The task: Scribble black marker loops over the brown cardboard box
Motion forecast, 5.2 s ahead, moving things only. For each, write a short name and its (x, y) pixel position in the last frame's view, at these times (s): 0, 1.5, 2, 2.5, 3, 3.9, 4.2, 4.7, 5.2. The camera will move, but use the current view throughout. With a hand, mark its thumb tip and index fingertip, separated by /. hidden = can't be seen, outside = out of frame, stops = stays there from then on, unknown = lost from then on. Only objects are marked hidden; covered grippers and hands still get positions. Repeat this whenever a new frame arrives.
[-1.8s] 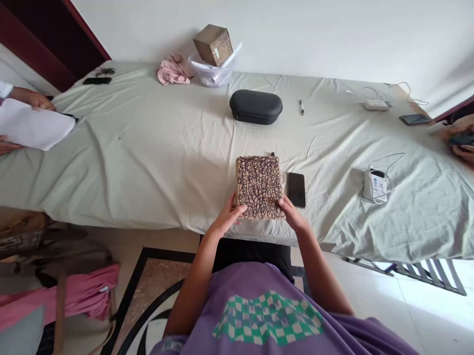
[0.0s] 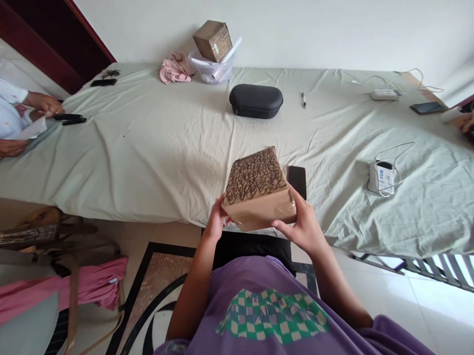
scribbled brown cardboard box: (258, 190) (255, 198) (255, 195) (249, 217) (271, 174) (255, 190) (249, 186) (245, 184) (245, 188)
black marker: (271, 148) (271, 148) (271, 148) (271, 148) (271, 148) (271, 148) (271, 148) (271, 148) (277, 161)
left hand: (220, 196)/(236, 193) (251, 224)/(247, 185) (268, 239)/(263, 198) (247, 204)/(244, 183) (247, 215)/(235, 183) (237, 205)/(231, 184) (234, 202)/(228, 182) (229, 200)/(225, 182) (229, 204)/(226, 185)
right hand: (268, 221)/(277, 190) (309, 206)/(276, 201) (306, 195)/(272, 201) (281, 204)/(257, 222) (276, 219)/(288, 186) (273, 210)/(268, 193) (272, 206)/(267, 189) (274, 195)/(267, 185) (271, 162)/(273, 161)

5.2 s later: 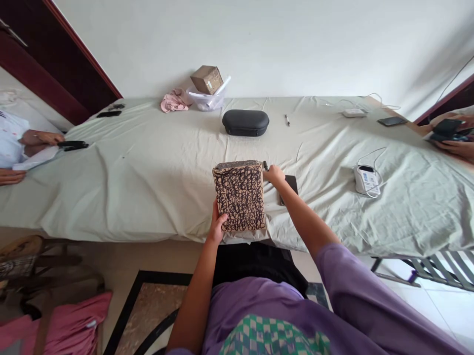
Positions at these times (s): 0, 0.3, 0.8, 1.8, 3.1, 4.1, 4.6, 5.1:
black marker: (267, 168) (271, 173) (290, 156) (244, 175) (284, 177) (265, 171) (265, 171) (260, 166)
left hand: (225, 213)/(221, 196) (226, 215)/(222, 197) (227, 214)/(221, 196) (229, 209)/(222, 194) (229, 215)/(218, 199) (219, 215)/(213, 204) stops
right hand: (263, 172)/(265, 171) (267, 170)/(263, 167) (291, 148)/(279, 151) (236, 174)/(236, 179) (288, 176)/(286, 170) (269, 177)/(264, 171) (269, 178)/(264, 171) (260, 171)/(262, 164)

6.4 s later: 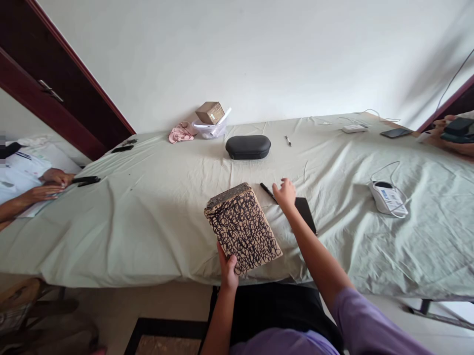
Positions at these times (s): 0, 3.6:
scribbled brown cardboard box: (243, 229) (256, 210)
black smartphone: (304, 214) (281, 210)
left hand: (231, 254)/(224, 236) (253, 227)/(246, 210)
right hand: (275, 187)/(282, 183) (294, 197)/(269, 195)

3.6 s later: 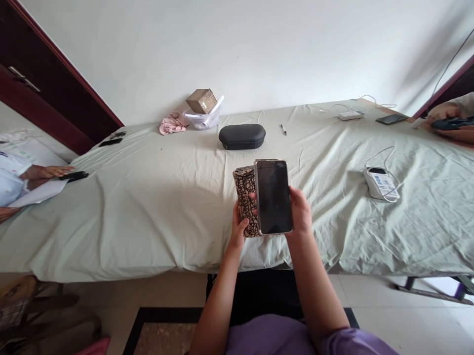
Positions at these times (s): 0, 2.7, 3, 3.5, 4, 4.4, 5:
scribbled brown cardboard box: (250, 199) (231, 193) (244, 181) (242, 188) (255, 192) (272, 193) (254, 195)
black smartphone: (273, 196) (307, 205) stops
left hand: (247, 216)/(240, 200) (229, 213)/(238, 207) (222, 219)/(231, 202) (240, 223)/(230, 204) (257, 242)/(244, 214) (261, 241)/(243, 210) (244, 223)/(238, 206)
right hand: (286, 182)/(261, 182) (249, 235)/(262, 186) (268, 195)/(270, 193) (269, 216)/(270, 186) (289, 228)/(276, 197) (282, 229)/(274, 221) (273, 218)/(269, 186)

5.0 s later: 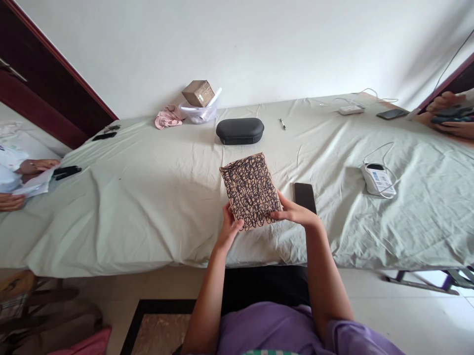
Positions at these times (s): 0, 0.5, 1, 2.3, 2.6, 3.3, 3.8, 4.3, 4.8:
scribbled brown cardboard box: (251, 191) (241, 193) (249, 197) (239, 196) stops
black marker: hidden (269, 186) hidden (265, 180) (269, 178) (278, 171) (280, 177) (281, 178) (302, 171)
left hand: (240, 220)/(235, 202) (231, 220)/(220, 201) (241, 232)/(225, 206) (230, 223)/(217, 201) stops
right hand: (270, 214)/(266, 182) (270, 205)/(266, 192) (257, 194)/(251, 173) (262, 182)/(261, 180) unknown

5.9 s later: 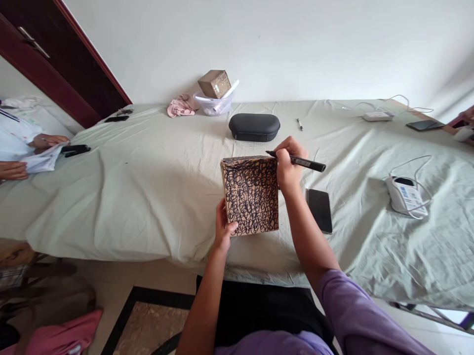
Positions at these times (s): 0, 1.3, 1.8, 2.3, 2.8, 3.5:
black marker: (298, 161) (290, 189) (285, 189) (297, 197) (298, 187) (289, 193)
right hand: (279, 146)/(279, 155) (303, 193)/(293, 189) (289, 193)/(281, 185) (271, 190)/(270, 190) (305, 170)/(299, 180) (270, 195)/(277, 198)

